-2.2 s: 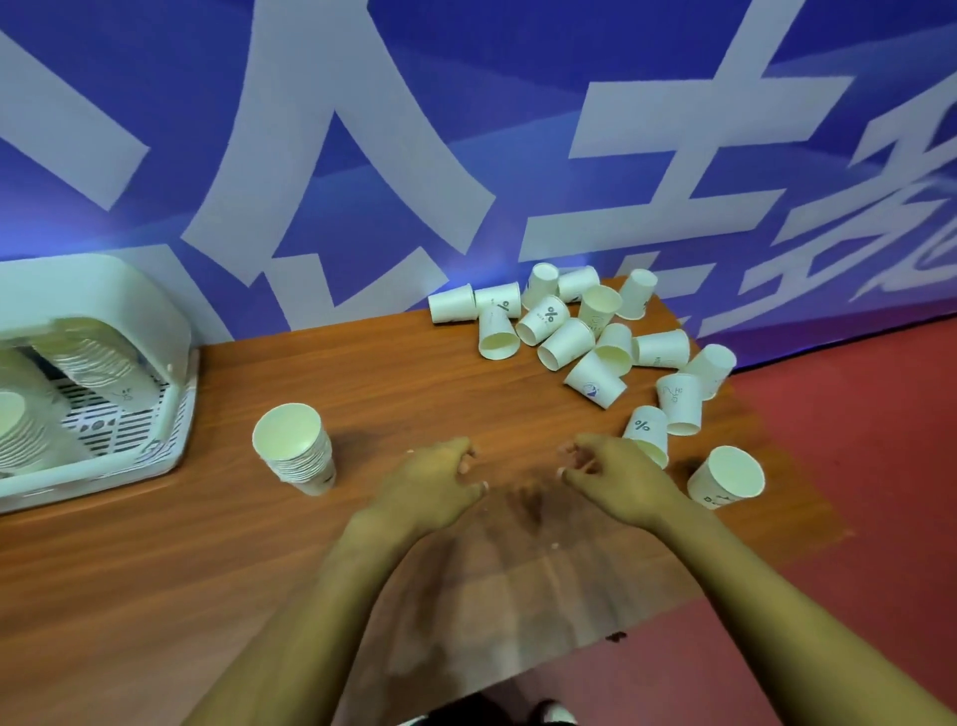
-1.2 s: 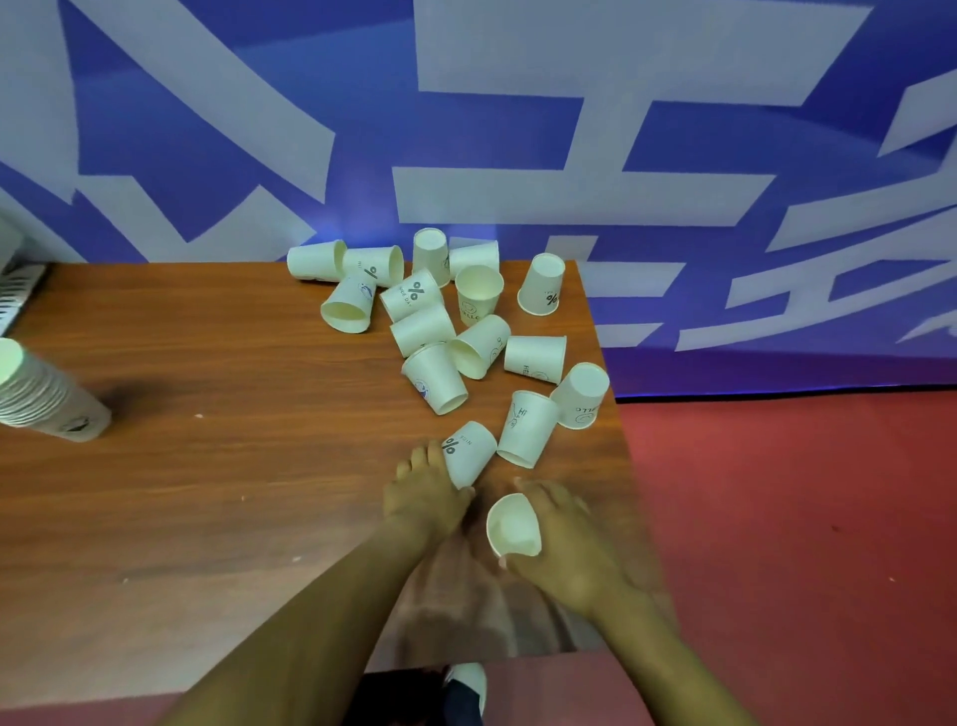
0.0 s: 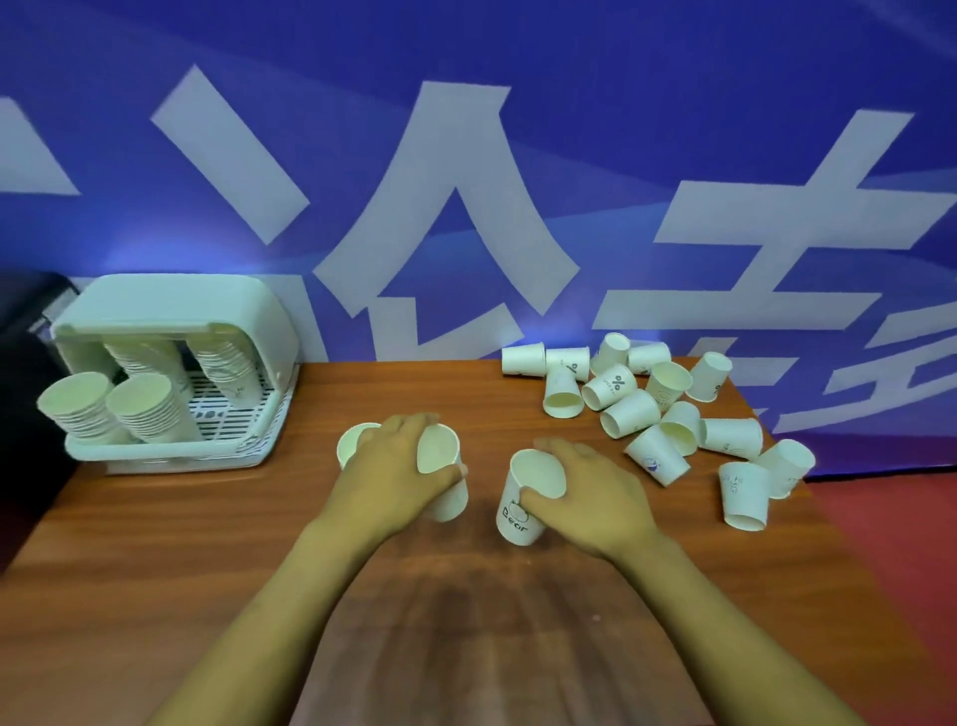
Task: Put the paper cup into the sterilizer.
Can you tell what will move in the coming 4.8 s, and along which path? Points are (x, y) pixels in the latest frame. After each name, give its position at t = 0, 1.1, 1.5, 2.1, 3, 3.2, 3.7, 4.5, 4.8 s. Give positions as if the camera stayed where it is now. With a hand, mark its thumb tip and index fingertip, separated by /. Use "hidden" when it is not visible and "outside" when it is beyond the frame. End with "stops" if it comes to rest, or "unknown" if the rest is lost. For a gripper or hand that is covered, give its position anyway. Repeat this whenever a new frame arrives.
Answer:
white paper cup with percent logo: (440, 472) (130, 381) (20, 348) (69, 365) (99, 396) (80, 392) stops
white paper cup with black lettering: (529, 495) (242, 351) (150, 370) (126, 369) (160, 405) (146, 399) (141, 392) stops
left hand: (462, 460)/(439, 409) (125, 374)/(126, 332) (12, 347)/(3, 303) (56, 360)/(53, 317) (84, 399)/(83, 352) (61, 389)/(64, 344) (115, 379)/(133, 348) (484, 466)/(482, 436) (522, 474)/(515, 447)
right hand: (521, 482)/(532, 432) (208, 337)/(246, 294) (101, 351)/(136, 314) (78, 354)/(108, 316) (106, 406)/(140, 359) (105, 396)/(128, 351) (190, 411)/(208, 389) (535, 498)/(535, 476) (607, 471)/(607, 455)

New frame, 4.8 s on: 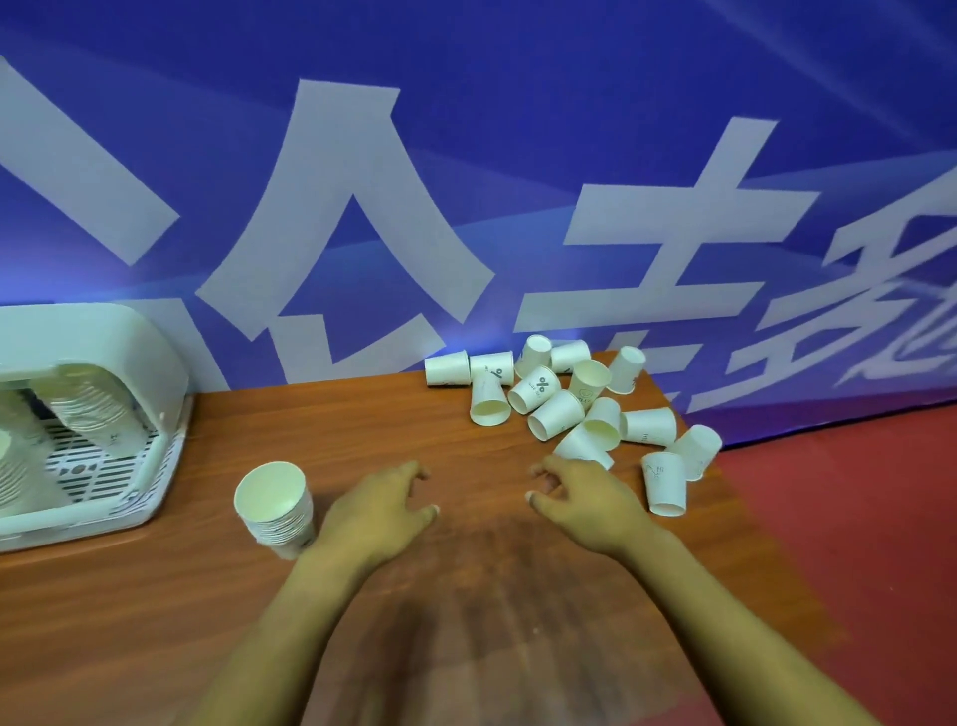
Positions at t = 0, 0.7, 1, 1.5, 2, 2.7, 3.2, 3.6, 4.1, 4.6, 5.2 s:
white paper cup with blue logo: (582, 448) (582, 448) (585, 454) (585, 471) (564, 454) (336, 459) (251, 466) (189, 473) outside outside outside
white paper cup with black lettering: (664, 484) (664, 484) (664, 483) (652, 485) (642, 460) (440, 455) (378, 440) (315, 438) (16, 439) outside outside
left hand: (441, 503)/(433, 472) (613, 466)/(584, 439) (599, 440)/(563, 427) (601, 448)/(573, 444) (589, 453)/(562, 423) (345, 469)/(321, 394) (262, 480)/(217, 399) (191, 490)/(142, 405) outside outside outside
right hand: (527, 488)/(528, 470) (672, 451)/(667, 433) (664, 460)/(669, 451) (647, 463)/(645, 437) (639, 452)/(630, 405) (425, 476)/(434, 419) (354, 474)/(378, 401) (275, 469)/(312, 403) outside outside outside

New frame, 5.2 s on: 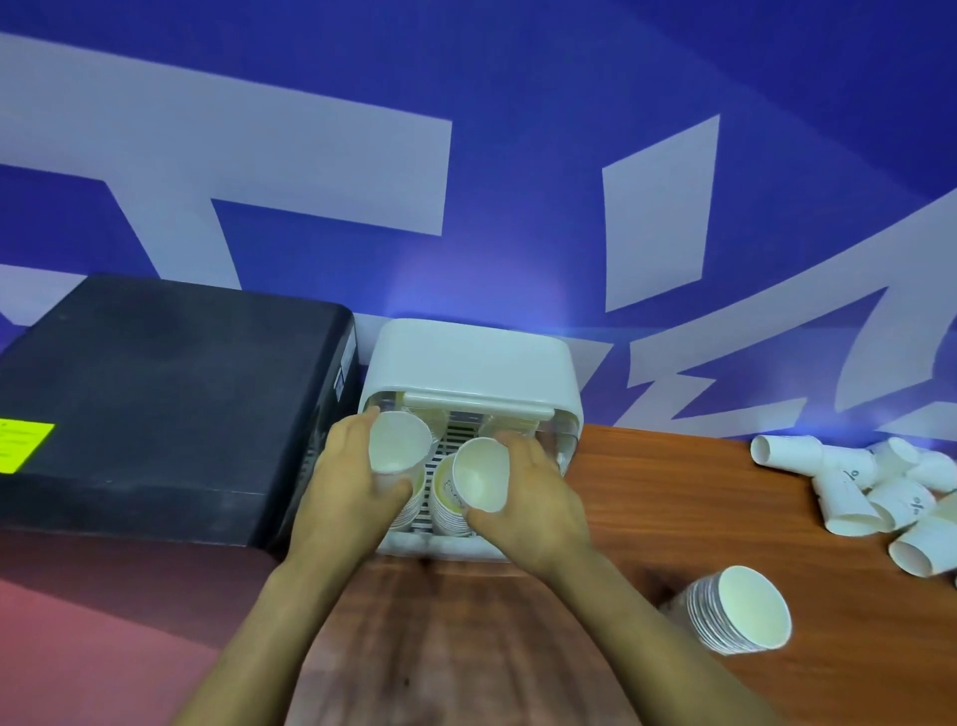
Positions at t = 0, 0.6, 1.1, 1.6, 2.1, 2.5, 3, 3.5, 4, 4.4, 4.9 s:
white paper cup with blue logo: (399, 455) (406, 477) (397, 476) stops
white paper cup with black lettering: (478, 476) (465, 486) (458, 477) stops
white paper cup with blue logo: (845, 503) (845, 503) (845, 503) (845, 503) (845, 503) (845, 503) (845, 503) (847, 495) (861, 497) outside (924, 555)
white paper cup with HELLO print: (926, 546) (926, 546) (926, 546) (926, 546) (926, 546) (926, 546) (926, 546) (927, 549) (933, 547) outside outside
left hand: (409, 471)/(384, 405) (426, 505)/(390, 432) (548, 537)/(546, 494) outside/(943, 673) outside/(949, 620) outside outside/(939, 516) (905, 516)/(830, 485) (904, 520)/(854, 488) outside outside/(952, 490)
right hand: (466, 505)/(494, 430) (471, 517)/(493, 446) (611, 569)/(601, 534) outside/(936, 665) outside outside outside outside/(932, 518) outside/(933, 514) outside outside

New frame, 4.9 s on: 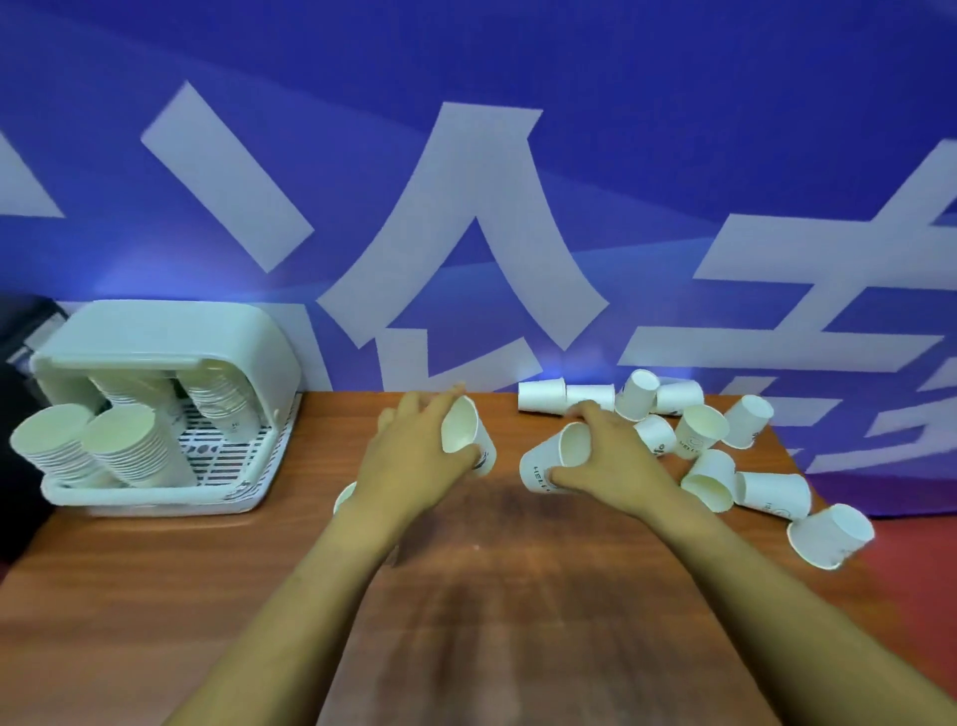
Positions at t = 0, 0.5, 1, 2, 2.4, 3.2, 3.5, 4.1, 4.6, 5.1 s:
white paper cup with blue logo: (468, 436) (366, 424) (294, 448) (15, 399) (45, 402) (84, 433) (44, 428) stops
white paper cup with HELLO print: (555, 458) (464, 441) (380, 449) (74, 398) (91, 414) (115, 432) stops
left hand: (481, 442)/(463, 371) (372, 427)/(352, 355) (286, 458)/(280, 387) outside (18, 403)/(12, 349) (54, 457)/(48, 392) (32, 455)/(38, 396) (276, 480)/(294, 444) (462, 544)/(457, 514) (573, 517)/(562, 482)
right hand: (544, 475)/(564, 421) (449, 451)/(472, 389) (354, 453)/(389, 390) (36, 409)/(64, 339) (46, 427)/(72, 369) (72, 460)/(123, 391) (100, 470)/(138, 414) (313, 490)/(323, 470) (507, 545)/(509, 527) (630, 515)/(624, 493)

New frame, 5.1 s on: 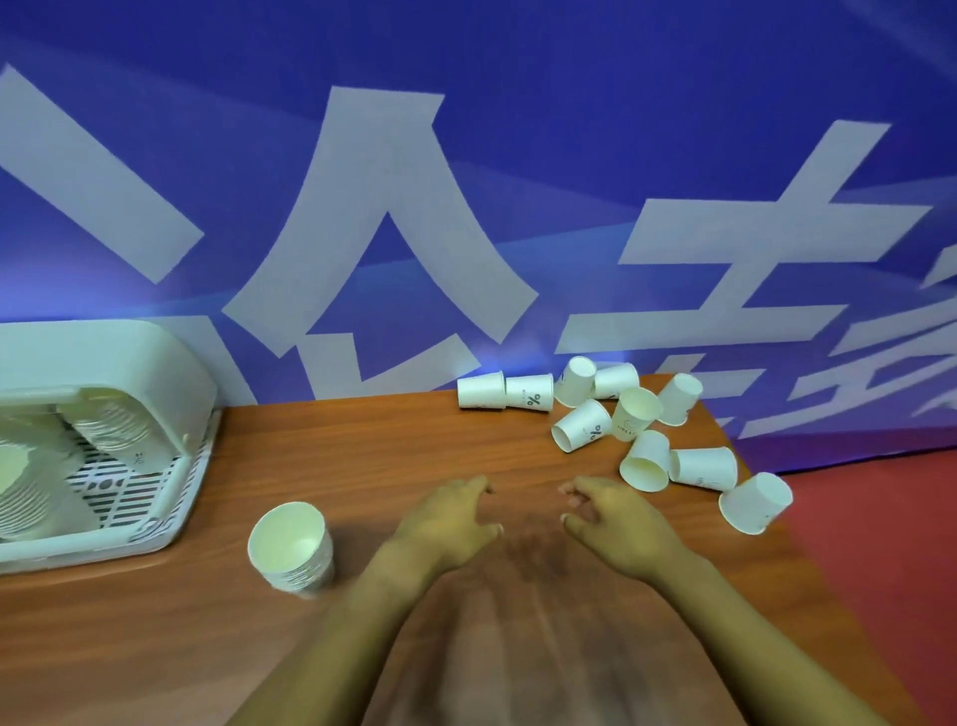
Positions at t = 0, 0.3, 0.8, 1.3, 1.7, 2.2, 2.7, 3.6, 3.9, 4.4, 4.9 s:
white paper cup with percent logo: (582, 425) (582, 425) (587, 426) (580, 431) (572, 427) (539, 423) (418, 440) (149, 560) (56, 549) (34, 516) (121, 488)
white paper cup with HELLO print: (646, 461) (646, 461) (644, 469) (626, 481) (635, 463) (615, 422) (495, 444) (346, 472) (215, 467) (127, 495) (180, 477)
left hand: (503, 523)/(494, 486) (569, 477)/(552, 442) (614, 441)/(588, 405) (610, 431)/(582, 394) (604, 431)/(570, 392) (579, 440)/(541, 386) (445, 471)/(406, 397) (170, 599)/(115, 511) (54, 587)/(14, 496) (21, 536)/(26, 465) (110, 504)/(114, 437)
right hand: (560, 515)/(555, 491) (642, 481)/(624, 454) (666, 467)/(632, 437) (674, 501)/(622, 467) (669, 469)/(626, 437) (628, 444)/(613, 381) (483, 462)/(503, 403) (321, 526)/(352, 424) (166, 524)/(204, 410) (62, 538)/(108, 436) (134, 502)/(175, 420)

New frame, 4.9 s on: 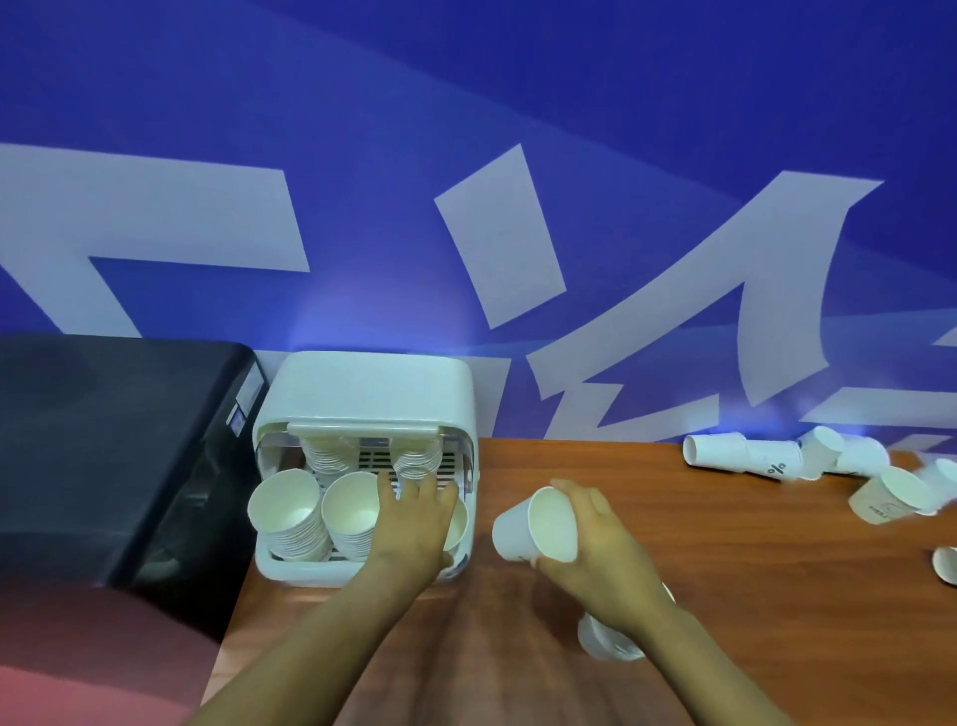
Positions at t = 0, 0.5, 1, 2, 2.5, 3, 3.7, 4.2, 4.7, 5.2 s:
white paper cup with percent logo: (453, 524) (451, 534) (417, 541) hidden hidden hidden hidden hidden hidden hidden
white paper cup with HELLO print: (535, 527) (533, 534) (443, 511) (441, 523) (441, 523) (441, 523) (441, 523) hidden hidden hidden
white paper cup with small print: (945, 564) (945, 564) (945, 564) (945, 564) (945, 564) (945, 564) (945, 564) (945, 564) outside (937, 553)
left hand: (452, 540)/(446, 472) (456, 551)/(452, 482) (415, 572)/(401, 503) (446, 556)/(441, 505) (703, 647)/(679, 607) (823, 659)/(789, 620) outside outside outside outside
right hand: (532, 556)/(552, 474) (536, 561)/(543, 484) (442, 540)/(451, 461) (482, 585)/(483, 544) (752, 657)/(730, 615) (873, 665)/(847, 628) outside outside outside outside

